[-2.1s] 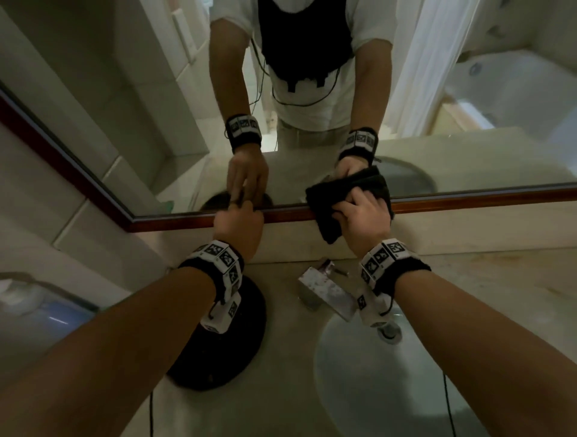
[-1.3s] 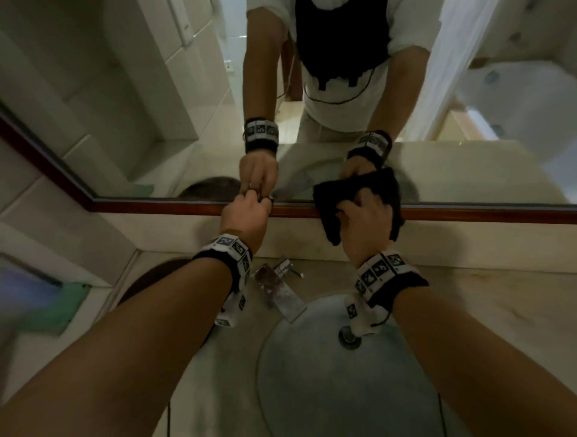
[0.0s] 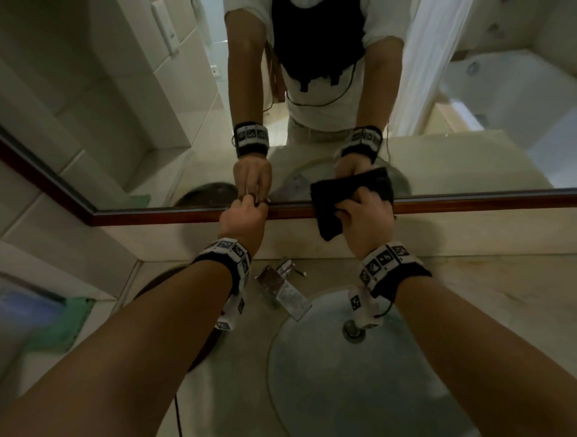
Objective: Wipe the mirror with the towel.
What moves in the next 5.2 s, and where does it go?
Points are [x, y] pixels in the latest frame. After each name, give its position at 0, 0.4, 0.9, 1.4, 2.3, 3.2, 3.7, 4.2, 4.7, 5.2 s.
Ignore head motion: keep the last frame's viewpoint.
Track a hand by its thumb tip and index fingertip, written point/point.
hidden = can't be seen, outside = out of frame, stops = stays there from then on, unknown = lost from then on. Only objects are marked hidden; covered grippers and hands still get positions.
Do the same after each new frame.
black towel: [351, 202] [421, 201] [327, 206] [335, 203] [460, 197] [478, 198] [423, 198] [506, 198] [415, 201] [472, 199]
left hand: [261, 218]/[257, 211] [259, 219]/[258, 213] [252, 231]/[254, 227] [269, 213]/[259, 210] [340, 216]/[336, 208] [329, 225]/[335, 219] [329, 225]/[335, 219] [332, 217]/[334, 209] [328, 227]/[333, 222] [372, 221]/[365, 207]
right hand: [341, 215]/[341, 213] [408, 213]/[407, 206] [314, 215]/[317, 213] [325, 218]/[324, 212] [449, 213]/[446, 210] [469, 201]/[471, 200] [417, 211]/[411, 206] [497, 211]/[488, 201] [404, 210]/[400, 207] [460, 207]/[453, 204]

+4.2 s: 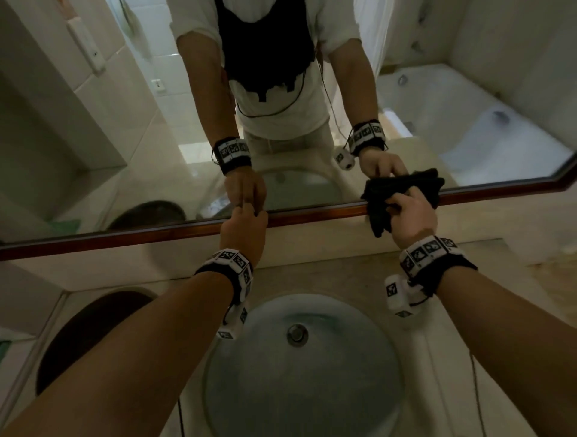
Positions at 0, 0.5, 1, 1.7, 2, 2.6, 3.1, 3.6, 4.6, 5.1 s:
black towel: [400, 200] [327, 208] [375, 203] [474, 191] [441, 194] [465, 192] [428, 196] [465, 191] [497, 187] [561, 182]
left hand: [253, 230]/[256, 221] [251, 239]/[254, 234] [289, 230]/[283, 218] [353, 218]/[347, 209] [345, 224]/[346, 215] [340, 229]/[346, 219] [340, 225]/[346, 217] [375, 230]/[377, 211] [432, 215]/[437, 206] [438, 207]/[439, 202]
right hand: [394, 212]/[388, 204] [317, 218]/[315, 215] [366, 211]/[361, 208] [467, 199]/[462, 199] [432, 208]/[432, 209] [460, 200]/[454, 199] [421, 206]/[415, 205] [460, 205]/[458, 205] [493, 201]/[489, 198] [555, 201]/[551, 195]

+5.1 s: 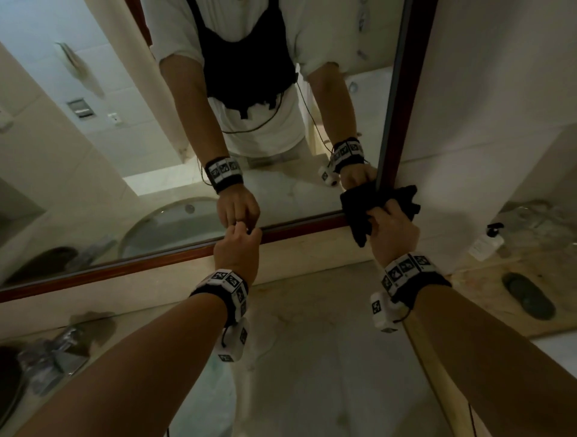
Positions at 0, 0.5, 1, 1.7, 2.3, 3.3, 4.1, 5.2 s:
black towel: [377, 210] [377, 197] [377, 207] [395, 122] [378, 203] [410, 20] [393, 116] [407, 54]
left hand: [247, 249]/[252, 243] [257, 231]/[261, 225] [257, 197]/[255, 184] [232, 144]/[223, 108] [233, 146]/[223, 109] [200, 53]/[187, 6] [219, 48]/outside outside
right hand: [375, 229]/[370, 223] [367, 205]/[375, 192] [376, 206]/[373, 205] [390, 120]/[384, 118] [379, 203]/[373, 202] [416, 20]/[409, 23] [393, 114]/[389, 113] [408, 46]/[400, 50]

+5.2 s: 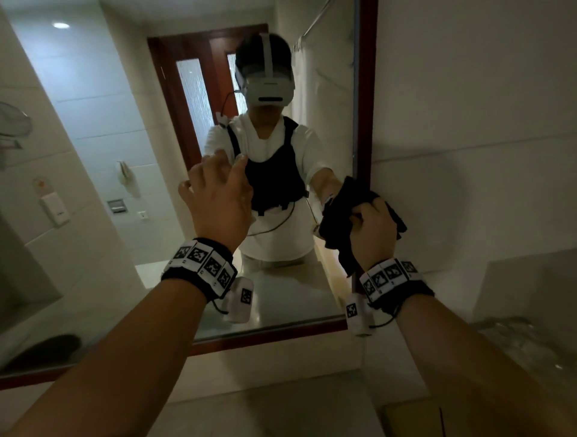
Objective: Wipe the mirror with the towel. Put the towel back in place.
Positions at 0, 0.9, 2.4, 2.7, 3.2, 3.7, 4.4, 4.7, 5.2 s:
black towel: [358, 220] [359, 154] [360, 31] [357, 36] outside [354, 1] [355, 116] [307, 145] outside
left hand: [246, 191]/[241, 161] [246, 158]/[238, 121] [241, 49]/[234, 14] [240, 60]/[234, 14] [243, 63]/outside [250, 52]/[243, 7] [281, 170]/[284, 139] [283, 157]/[273, 134] outside
right hand: [358, 216]/[354, 217] [358, 145]/[354, 147] [359, 4]/[356, 8] [360, 8]/[357, 9] outside outside [356, 100]/[350, 102] [318, 132]/[315, 128] outside

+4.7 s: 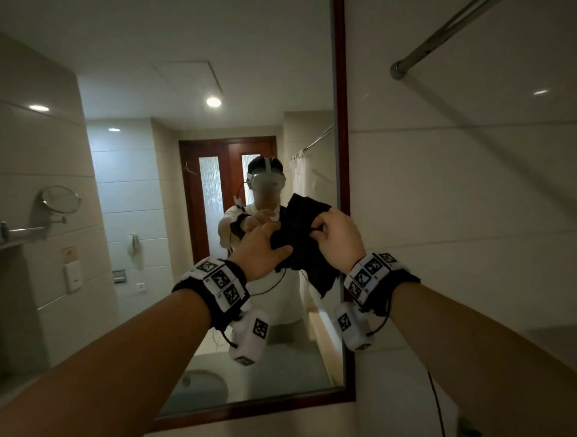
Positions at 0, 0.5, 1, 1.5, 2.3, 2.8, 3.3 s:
black towel: [307, 240] [139, 355] outside outside outside outside outside
left hand: [292, 247]/[285, 232] [131, 313]/[150, 317] outside outside outside outside outside
right hand: [314, 232]/[312, 229] [148, 320]/[136, 317] outside outside outside outside outside

